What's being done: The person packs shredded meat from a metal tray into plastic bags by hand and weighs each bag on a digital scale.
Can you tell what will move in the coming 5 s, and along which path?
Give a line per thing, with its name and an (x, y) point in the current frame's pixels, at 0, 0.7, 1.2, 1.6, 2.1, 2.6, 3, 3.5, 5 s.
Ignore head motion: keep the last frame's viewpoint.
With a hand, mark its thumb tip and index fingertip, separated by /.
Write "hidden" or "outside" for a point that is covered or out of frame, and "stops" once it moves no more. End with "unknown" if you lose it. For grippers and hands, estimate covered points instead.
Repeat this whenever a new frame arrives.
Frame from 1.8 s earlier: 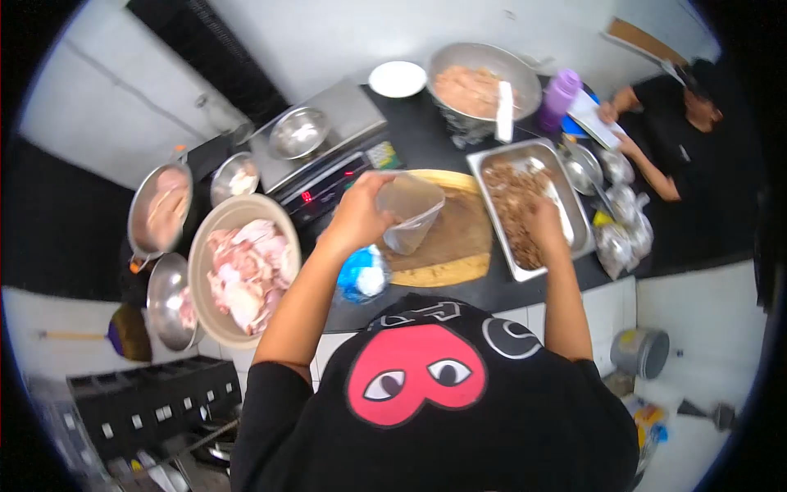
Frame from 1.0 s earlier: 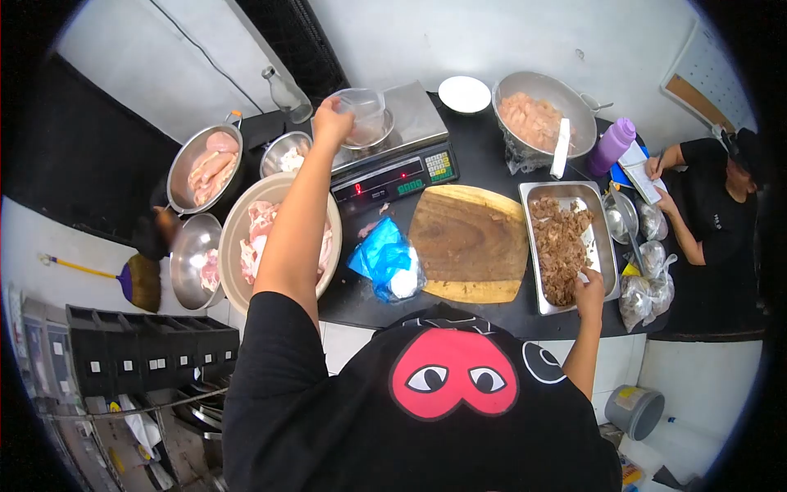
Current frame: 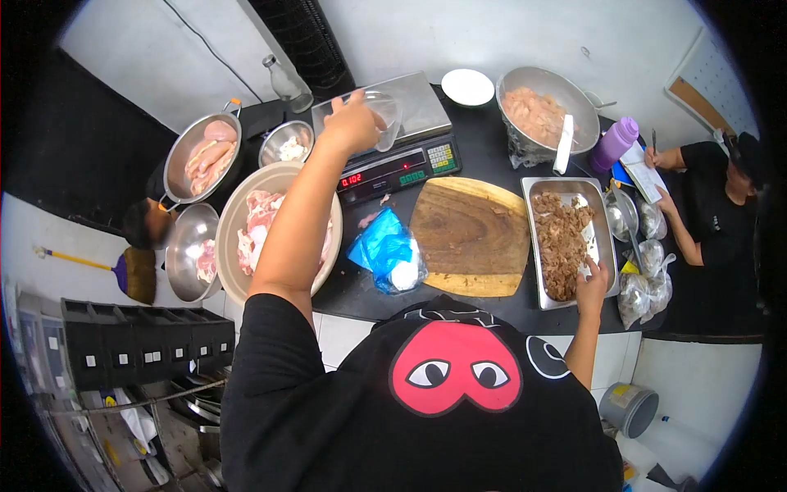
clear plastic bag of shredded meat: (379, 121) (375, 98) (461, 221) (461, 235) (458, 225) (456, 232) (462, 233) (466, 232) (436, 171)
left hand: (371, 136)/(382, 128) (362, 66)/(369, 42) (444, 218)/(461, 189) (440, 242)/(459, 210) (466, 255)/(486, 230) (466, 264)/(486, 238) (466, 263)/(490, 239) (467, 256)/(488, 234) (412, 152)/(420, 120)
right hand: (582, 277)/(589, 259) (577, 257)/(580, 245) (534, 244)/(532, 232) (467, 259)/(461, 251) (438, 247)/(440, 240) (438, 245)/(441, 238) (433, 237)/(436, 230) (440, 246)/(441, 242) (564, 204)/(565, 197)

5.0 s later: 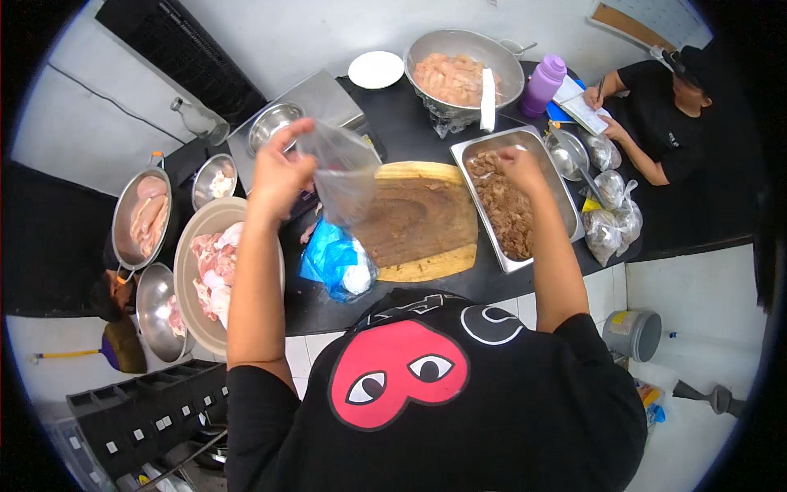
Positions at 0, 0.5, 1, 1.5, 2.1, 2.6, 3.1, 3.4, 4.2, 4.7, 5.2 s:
clear plastic bag of shredded meat: (342, 175) (267, 113) (272, 139) (278, 140) (278, 124) (312, 134) (367, 194) (378, 198) (395, 246) (408, 266) (388, 262)
left hand: (310, 164)/(312, 127) (244, 96)/(237, 74) (239, 141)/(242, 122) (253, 152)/(261, 134) (260, 116)/(262, 102) (273, 118)/(295, 90) (344, 152)/(344, 134) (362, 225)/(382, 146) (423, 278)/(428, 269) (412, 250)/(407, 269) (394, 256)/(392, 253)
right hand: (499, 162)/(499, 155) (526, 196)/(522, 184) (537, 206)/(537, 204) (531, 204)/(532, 189) (520, 213)/(520, 199) (356, 172)/(306, 137) (361, 184)/(366, 164) (349, 175)/(357, 169) (354, 195)/(368, 200) (408, 179)/(414, 164) (405, 255)/(405, 253)

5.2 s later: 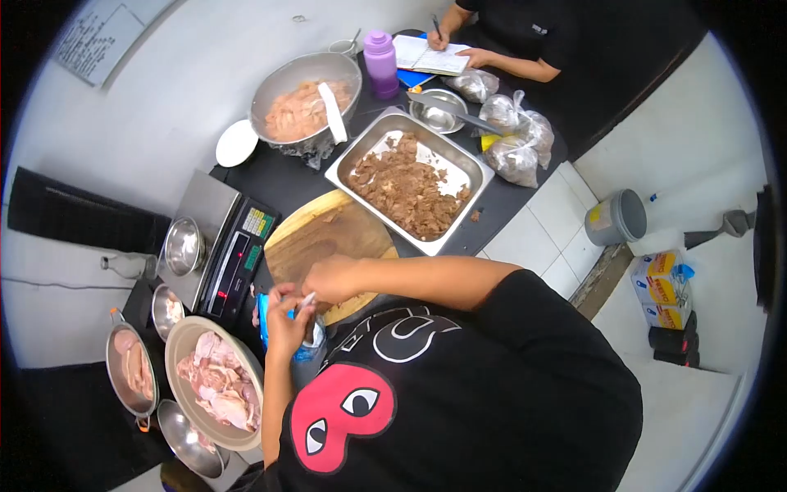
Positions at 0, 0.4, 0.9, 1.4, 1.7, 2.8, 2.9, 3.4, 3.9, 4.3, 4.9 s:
clear plastic bag of shredded meat: (307, 314) (294, 244) (297, 246) (316, 273) (333, 253) (291, 244) (284, 247) (302, 244) (295, 196) stops
left hand: (309, 306)/(306, 304) (285, 268)/(288, 267) (289, 265)/(291, 259) (296, 258)/(283, 252) (321, 249)/(317, 246) (287, 261)/(283, 259) (286, 262)/(279, 263) (277, 260)/(269, 259) (267, 332)/(264, 336) (291, 344)/(283, 341) (302, 340)/(273, 329)
right hand: (317, 300)/(319, 298) (306, 277)/(300, 284) (295, 276)/(291, 270) (302, 242)/(303, 244) (289, 221)/(287, 226) (301, 280)/(292, 275) (296, 276)/(287, 266) (300, 271)/(283, 251) (290, 213)/(280, 195) (301, 331)/(296, 327) (281, 333)/(279, 330)

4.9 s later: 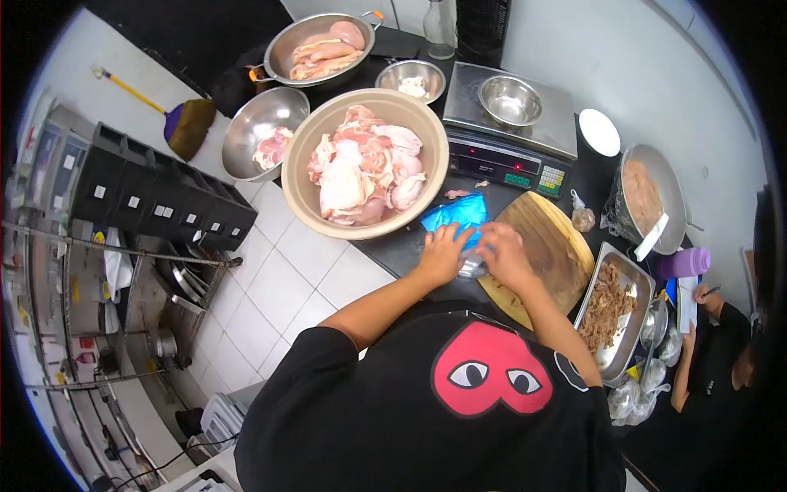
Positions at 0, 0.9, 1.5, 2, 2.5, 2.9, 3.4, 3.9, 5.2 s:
clear plastic bag: (473, 262) (536, 287) (571, 288) (573, 286) (554, 293) (562, 278) (589, 292) (561, 273) (524, 256)
left hand: (463, 261)/(470, 229) (386, 141)/(369, 123) (566, 277)/(568, 269) (561, 257)/(566, 257) (566, 268)/(575, 264) (563, 249)/(566, 260) (565, 263)/(565, 270) (539, 258)/(544, 260) (501, 249)/(518, 225)
right hand: (483, 249)/(486, 247) (548, 251)/(551, 255) (592, 250)/(591, 255) (614, 270)/(609, 272) (563, 276)/(564, 267) (588, 270)/(587, 277) (565, 285)/(573, 285) (586, 279)/(582, 281) (621, 313)/(614, 319)

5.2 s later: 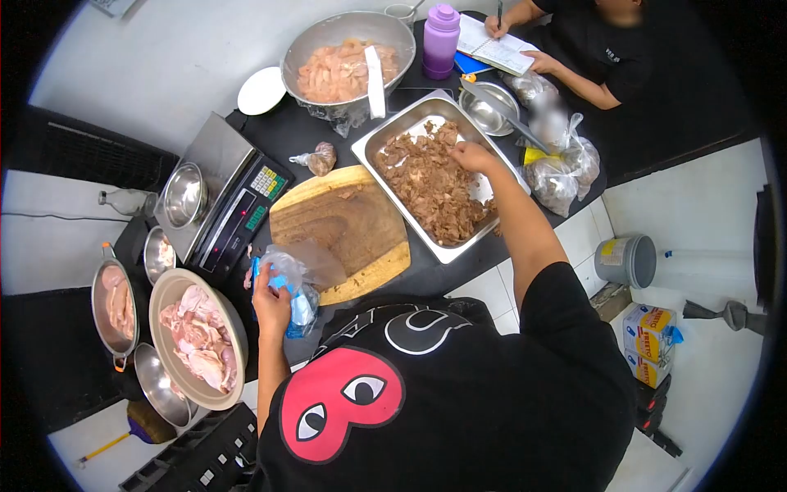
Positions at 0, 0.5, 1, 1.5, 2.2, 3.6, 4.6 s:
clear plastic bag: (301, 267) (302, 261) (303, 265) (302, 267) (302, 263) (311, 234) (338, 187)
handful of shredded meat: hidden hidden hidden hidden (431, 175) (462, 165) (346, 171)
left hand: (282, 290)/(269, 263) (284, 290)/(272, 263) (283, 292)/(272, 266) (281, 294)/(267, 269) (282, 289)/(268, 261) (293, 245)/(294, 217) (338, 196)/(325, 169)
right hand: (446, 151)/(452, 158) (432, 174)/(437, 162) (437, 181)/(415, 158) (438, 183)/(413, 173) (444, 184)/(425, 179) (461, 164)/(464, 157) (345, 187)/(358, 172)

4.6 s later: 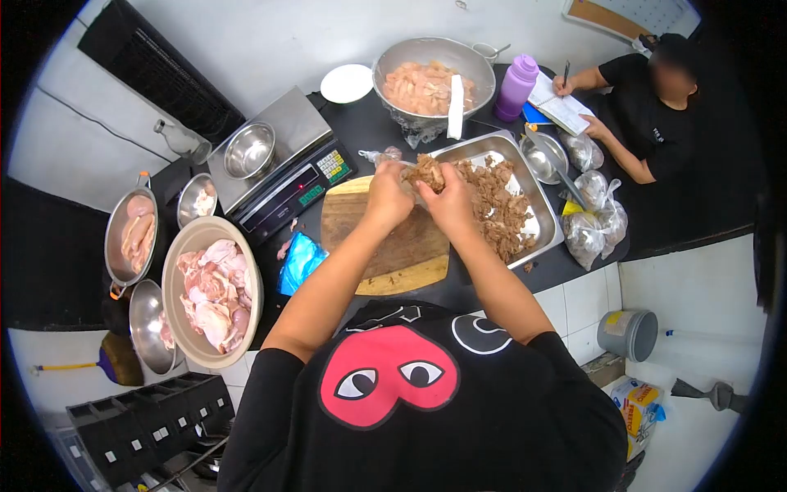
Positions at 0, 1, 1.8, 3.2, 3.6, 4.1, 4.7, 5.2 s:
clear plastic bag: (411, 184) (421, 173) (360, 207) (379, 204) (389, 202) (394, 194) (368, 211) (375, 212)
handful of shredded meat: (425, 172) (428, 196) (371, 222) (385, 221) (390, 217) (398, 211) (373, 225) (377, 227)
small clump of shredded meat: hidden hidden (485, 181) (498, 162) (452, 173) (388, 191) (365, 217) (369, 216)
left hand: (409, 192)/(404, 165) (391, 163)/(400, 135) (334, 213)/(337, 183) (366, 213)/(363, 181) (388, 205)/(383, 167) (371, 206)/(372, 163) (348, 220)/(349, 181) (352, 221)/(353, 184)
right hand: (421, 185)/(435, 176) (435, 150)/(437, 147) (483, 189)/(481, 185) (495, 167)/(498, 165) (390, 192)/(390, 185) (408, 171)/(395, 161) (503, 195)/(508, 190) (508, 194)/(513, 188)

